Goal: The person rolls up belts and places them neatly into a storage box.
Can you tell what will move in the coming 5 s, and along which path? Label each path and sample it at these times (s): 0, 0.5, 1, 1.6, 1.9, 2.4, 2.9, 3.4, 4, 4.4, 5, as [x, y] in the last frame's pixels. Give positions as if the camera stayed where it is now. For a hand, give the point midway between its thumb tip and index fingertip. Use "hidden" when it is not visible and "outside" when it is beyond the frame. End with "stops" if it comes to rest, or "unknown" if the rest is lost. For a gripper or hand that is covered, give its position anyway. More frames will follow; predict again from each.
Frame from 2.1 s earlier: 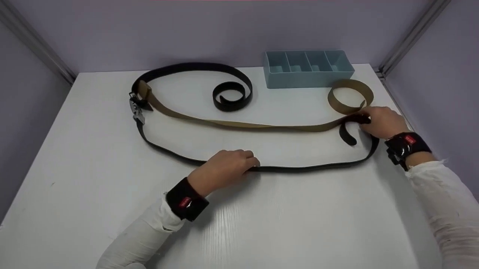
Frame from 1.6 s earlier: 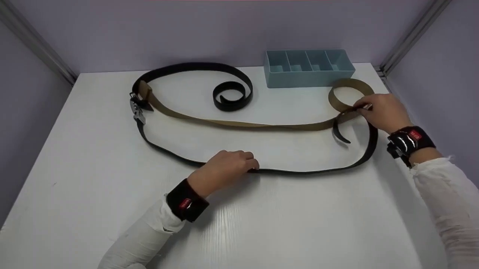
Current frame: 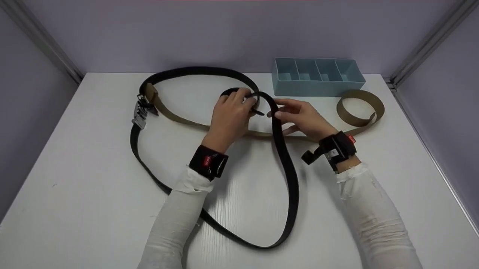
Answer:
black belt with silver buckle: [293, 196] [284, 194] [282, 195] [282, 194] [283, 194] [281, 195] [282, 195] [283, 194] [283, 194] [283, 191] [291, 184]

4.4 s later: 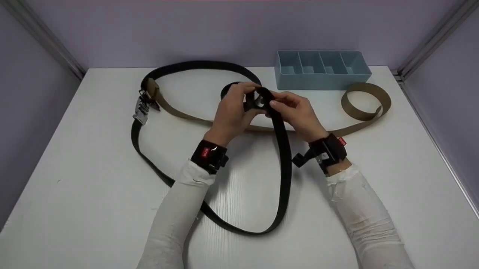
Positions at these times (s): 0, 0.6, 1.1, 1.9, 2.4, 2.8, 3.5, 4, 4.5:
black belt with silver buckle: [285, 187] [294, 180] [298, 176] [285, 172] [289, 169] [294, 167] [285, 159] [291, 158] [290, 155]
left hand: [260, 98] [260, 101] [256, 112] [249, 99] [253, 104] [255, 118] [251, 99] [256, 106] [255, 106]
right hand: [270, 98] [271, 104] [265, 113] [267, 109] [269, 110] [268, 118] [268, 102] stops

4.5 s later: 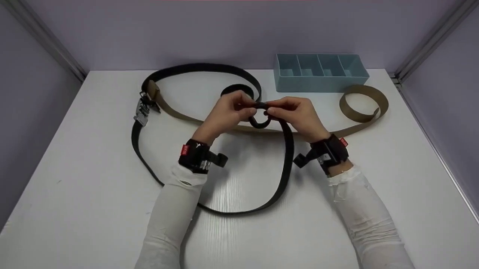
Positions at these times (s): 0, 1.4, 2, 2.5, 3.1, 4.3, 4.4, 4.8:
black belt with silver buckle: [289, 155] [282, 146] [281, 143] [289, 143] [280, 138] [260, 121] stops
left hand: [254, 108] [250, 97] [249, 96] [253, 109] [250, 97] [253, 102] stops

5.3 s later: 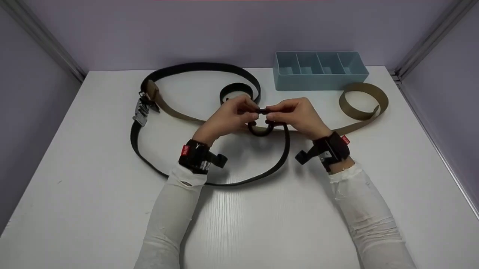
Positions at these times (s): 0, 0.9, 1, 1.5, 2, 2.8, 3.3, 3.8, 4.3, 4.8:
black belt with silver buckle: [260, 133] [260, 122] [260, 126] [260, 131] [258, 118] [258, 135] [258, 119] [260, 136] [261, 134] [261, 126]
left hand: [257, 112] [251, 100] [253, 104] [256, 110] [248, 96] [255, 114] [249, 98] [258, 114] [257, 112] [251, 103]
right hand: [266, 111] [269, 104] [268, 107] [266, 111] [268, 102] [264, 115] [269, 100] [267, 114] [267, 109] [269, 103]

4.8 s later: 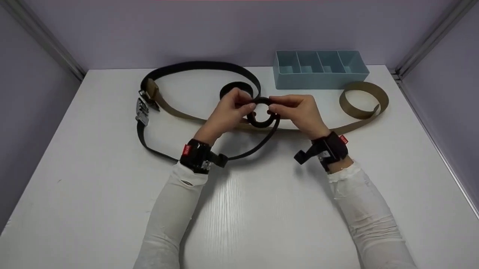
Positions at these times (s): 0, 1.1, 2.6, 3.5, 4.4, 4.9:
black belt with silver buckle: [261, 125] [260, 120] [260, 120] [261, 130] [260, 137] [261, 134]
left hand: [252, 103] [251, 99] [249, 97] [254, 108] stops
right hand: [269, 102] [270, 100] [270, 101] [268, 106] [268, 113] [267, 109]

